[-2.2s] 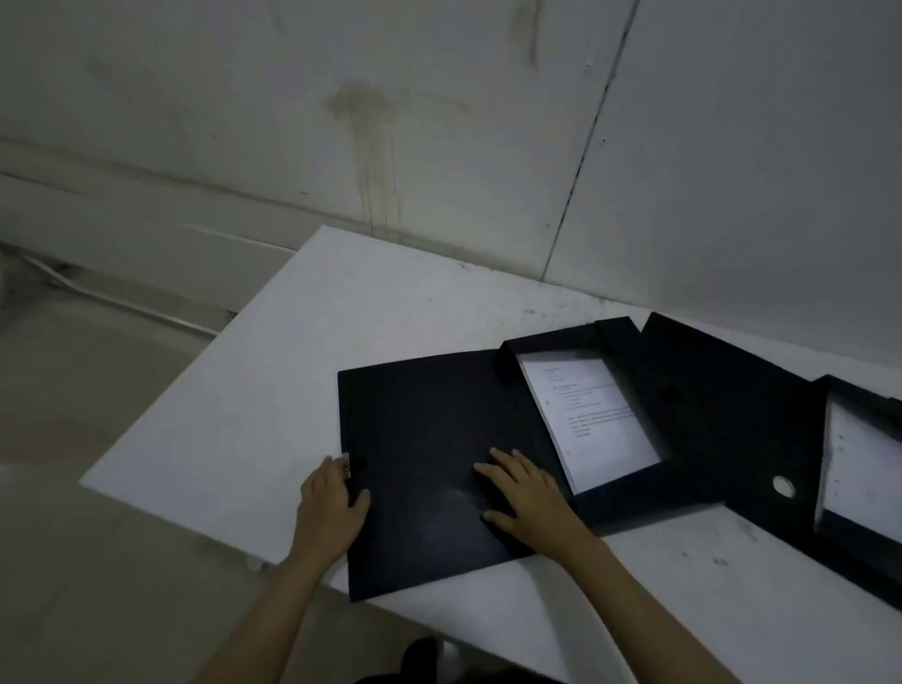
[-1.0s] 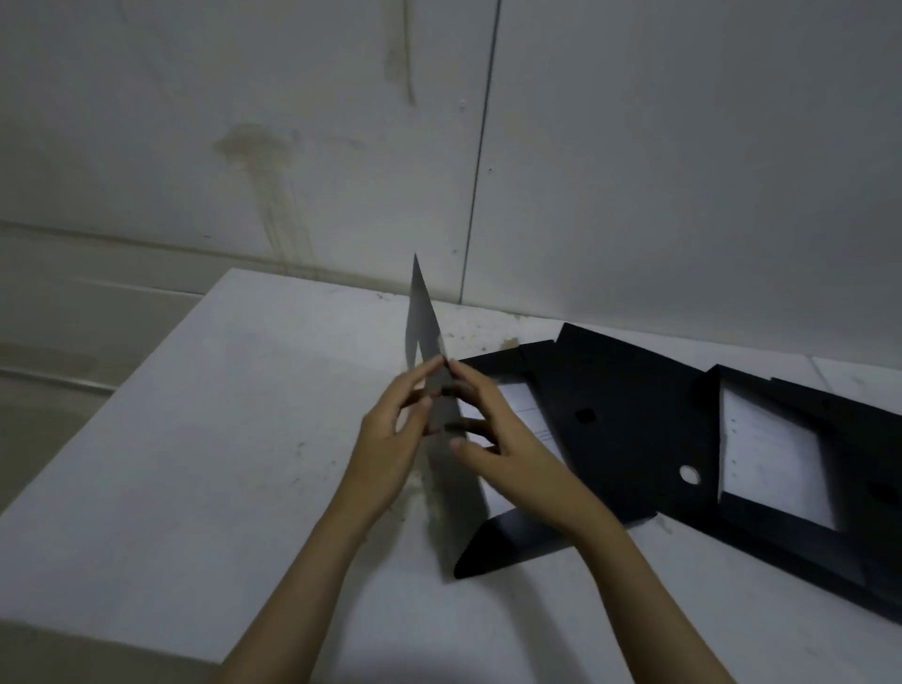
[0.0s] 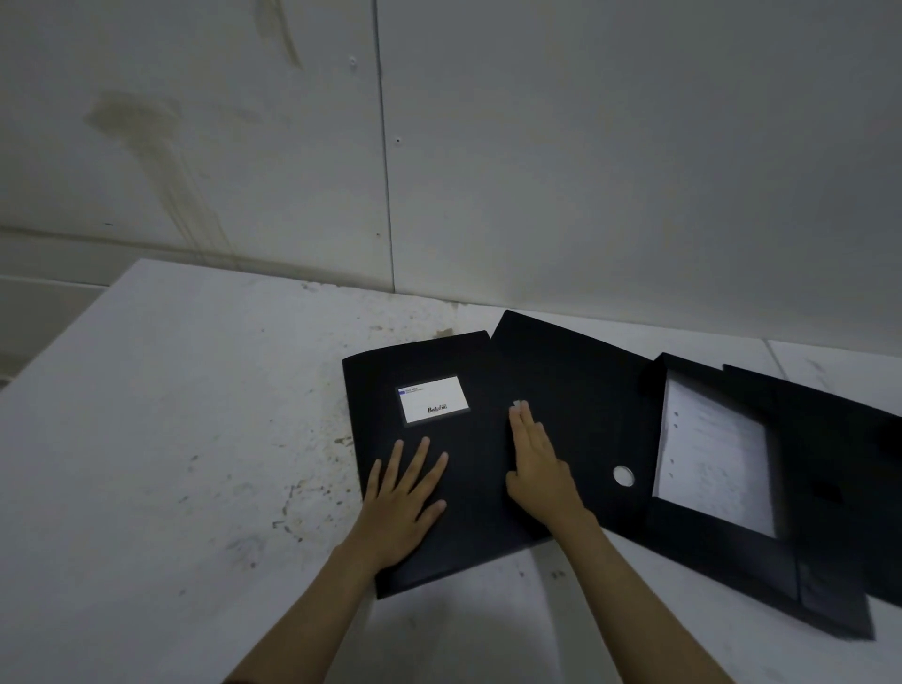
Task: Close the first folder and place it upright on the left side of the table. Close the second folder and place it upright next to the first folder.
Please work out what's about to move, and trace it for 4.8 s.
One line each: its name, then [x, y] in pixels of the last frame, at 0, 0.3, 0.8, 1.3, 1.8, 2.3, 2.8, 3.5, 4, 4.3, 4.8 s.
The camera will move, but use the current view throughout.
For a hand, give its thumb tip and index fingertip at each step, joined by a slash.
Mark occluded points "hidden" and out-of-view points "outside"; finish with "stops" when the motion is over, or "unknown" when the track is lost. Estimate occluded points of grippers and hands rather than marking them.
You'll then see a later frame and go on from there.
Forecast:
black box folder with white label: [451, 454] [451, 454] [448, 451] [320, 366] [105, 292] [89, 246] [107, 219] [122, 208] [111, 221] stops
left hand: [445, 506]/[439, 444] [433, 475]/[408, 428] [399, 473]/[363, 454] [225, 416]/[164, 359] outside outside outside [11, 246]/outside [58, 315]/[71, 318] [193, 316]/[211, 309] [448, 378]/[457, 375]
right hand: [516, 472]/[515, 407] [509, 464]/[515, 407] [502, 448]/[531, 413] [372, 365]/[389, 333] [104, 273]/[151, 235] outside/[5, 266] outside/[67, 245] outside/[78, 223] [67, 287]/[122, 230] [247, 299]/[269, 265] [572, 416]/[565, 394]

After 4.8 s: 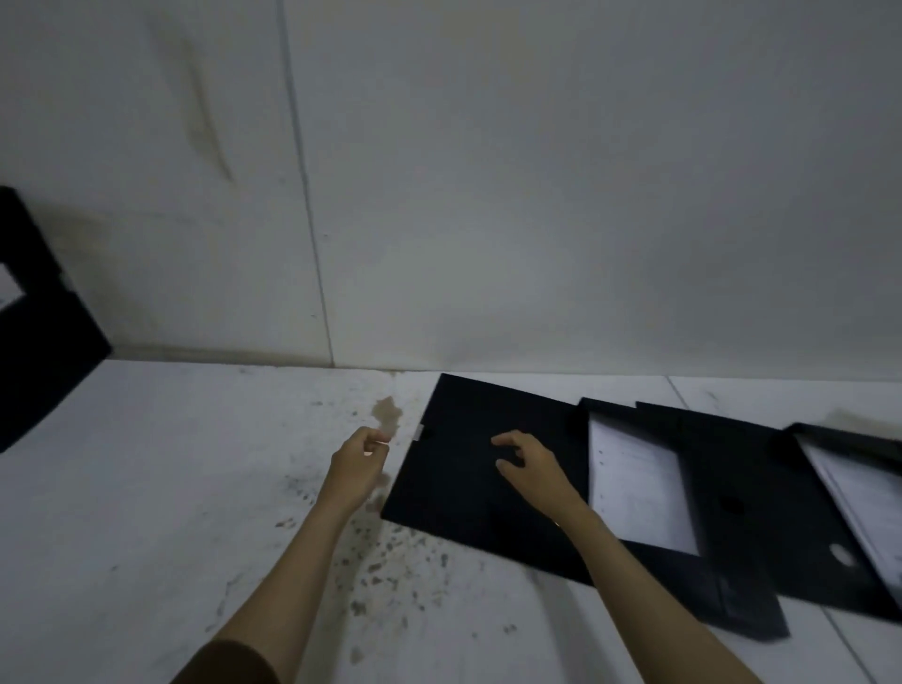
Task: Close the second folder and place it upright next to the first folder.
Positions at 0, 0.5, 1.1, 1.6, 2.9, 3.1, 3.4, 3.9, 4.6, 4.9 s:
black box folder with white label: [585, 487] [561, 488] [553, 491] [532, 491] [541, 476] [544, 484] [537, 491] [533, 497] [533, 502] [513, 506]
left hand: [380, 443]/[390, 439] [458, 522]/[455, 504] [421, 516]/[389, 489] [373, 500]/[349, 489] [523, 529]/[523, 482] [522, 547]/[520, 497] [516, 554]/[517, 506] [521, 523]/[521, 489] [518, 507]/[489, 461] [497, 495]/[462, 471]
right hand: [498, 463]/[490, 443] [585, 544]/[591, 514] [570, 577]/[574, 534] [548, 581]/[551, 537] [627, 500]/[628, 444] [647, 540]/[645, 489] [635, 562]/[625, 525] [579, 504]/[624, 471] [578, 506]/[622, 472] [564, 518]/[606, 478]

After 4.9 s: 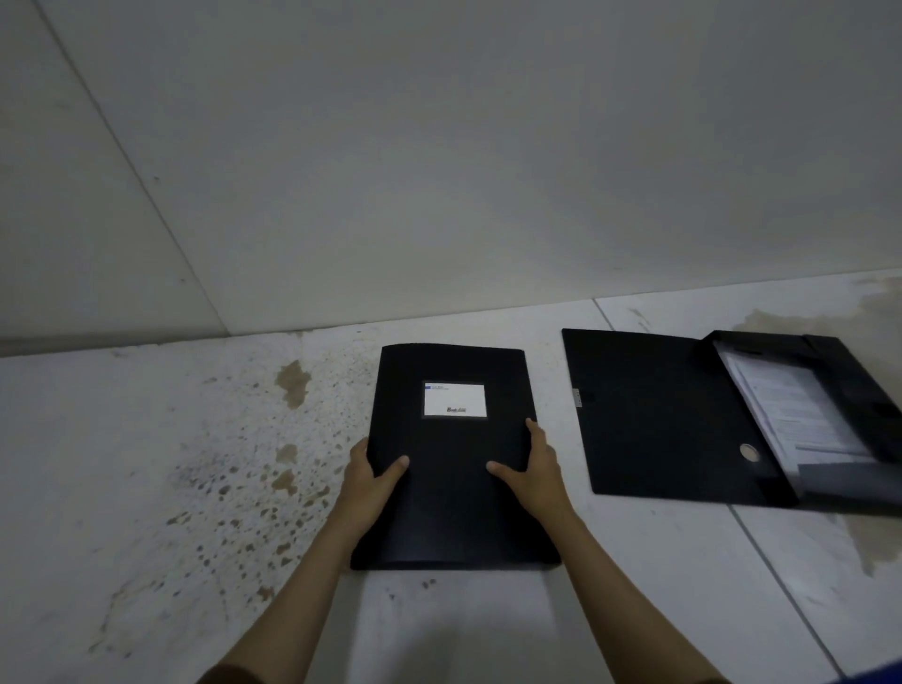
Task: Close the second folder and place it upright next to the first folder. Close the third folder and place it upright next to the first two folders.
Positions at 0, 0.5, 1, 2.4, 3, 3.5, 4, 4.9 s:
black box folder with white label: [454, 451] [222, 386] outside outside outside outside outside hidden
left hand: [405, 456]/[372, 434] [118, 407]/[126, 400] outside outside outside outside outside [475, 398]/[495, 396]
right hand: [483, 466]/[527, 419] [308, 405]/[355, 329] outside outside outside outside outside [570, 453]/[559, 438]

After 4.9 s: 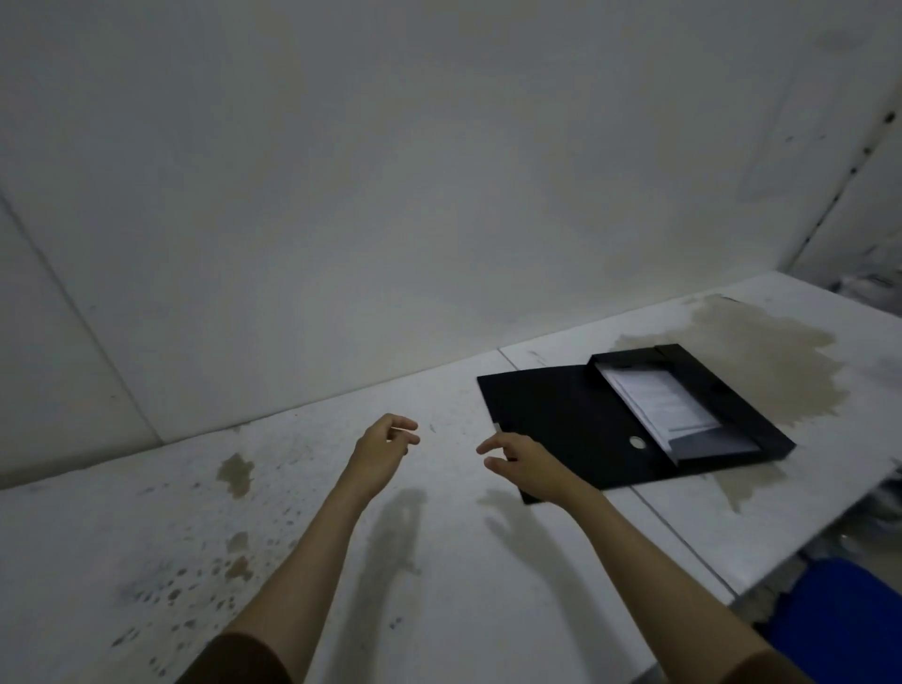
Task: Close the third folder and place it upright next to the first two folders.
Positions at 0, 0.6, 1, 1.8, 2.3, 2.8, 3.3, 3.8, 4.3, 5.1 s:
black box folder with white label: [627, 420] [627, 420] [638, 415] [593, 401] [549, 403] [576, 392] [568, 412] [553, 428] [551, 428] [478, 417]
left hand: [401, 434]/[417, 429] [498, 464]/[503, 460] [542, 475]/[521, 463] [492, 410]/[477, 399] [464, 382]/[454, 376] [627, 408]/[599, 384] [583, 448]/[530, 427] [556, 448]/[532, 439] [563, 432]/[513, 417] [433, 440]/[385, 442]
right hand: [484, 461]/[475, 454] [613, 457]/[604, 440] [656, 460]/[651, 426] [603, 479]/[586, 441] [542, 464]/[519, 443] [575, 368]/[560, 344] [626, 418]/[609, 394] [578, 420]/[589, 390] [570, 423]/[588, 393] [507, 411]/[518, 371]

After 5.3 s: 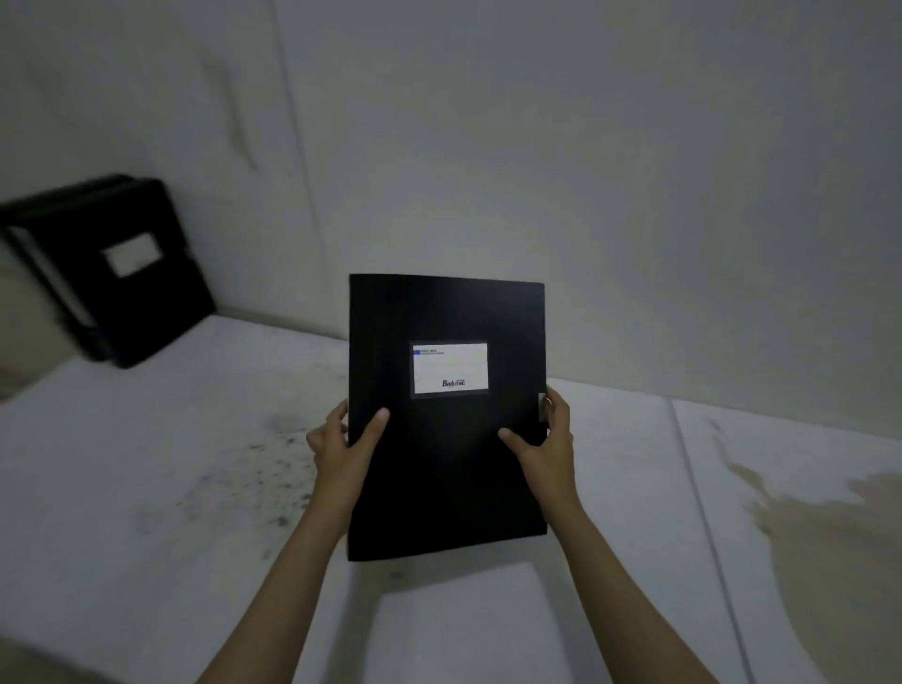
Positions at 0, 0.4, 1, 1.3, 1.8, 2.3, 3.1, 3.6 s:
black box folder with white label: [49, 254] [49, 254] [49, 254] [49, 254] [49, 254] [47, 228] stops
black box folder with white label: [447, 413] [177, 390] [50, 272] [83, 261] [60, 249] [78, 245] [107, 251] [103, 250]
left hand: [371, 407]/[342, 397] [73, 401]/[51, 377] [42, 314]/outside [89, 313]/[55, 295] [26, 277]/[15, 261] [26, 224]/[40, 226] [18, 222]/[41, 226] [4, 216]/[29, 226]
right hand: [490, 433]/[529, 388] [244, 397]/[285, 349] outside/[3, 174] [2, 268]/[22, 213] [41, 271]/[49, 207] [61, 274]/[71, 215] [71, 272]/[140, 229] [69, 269]/[140, 230]

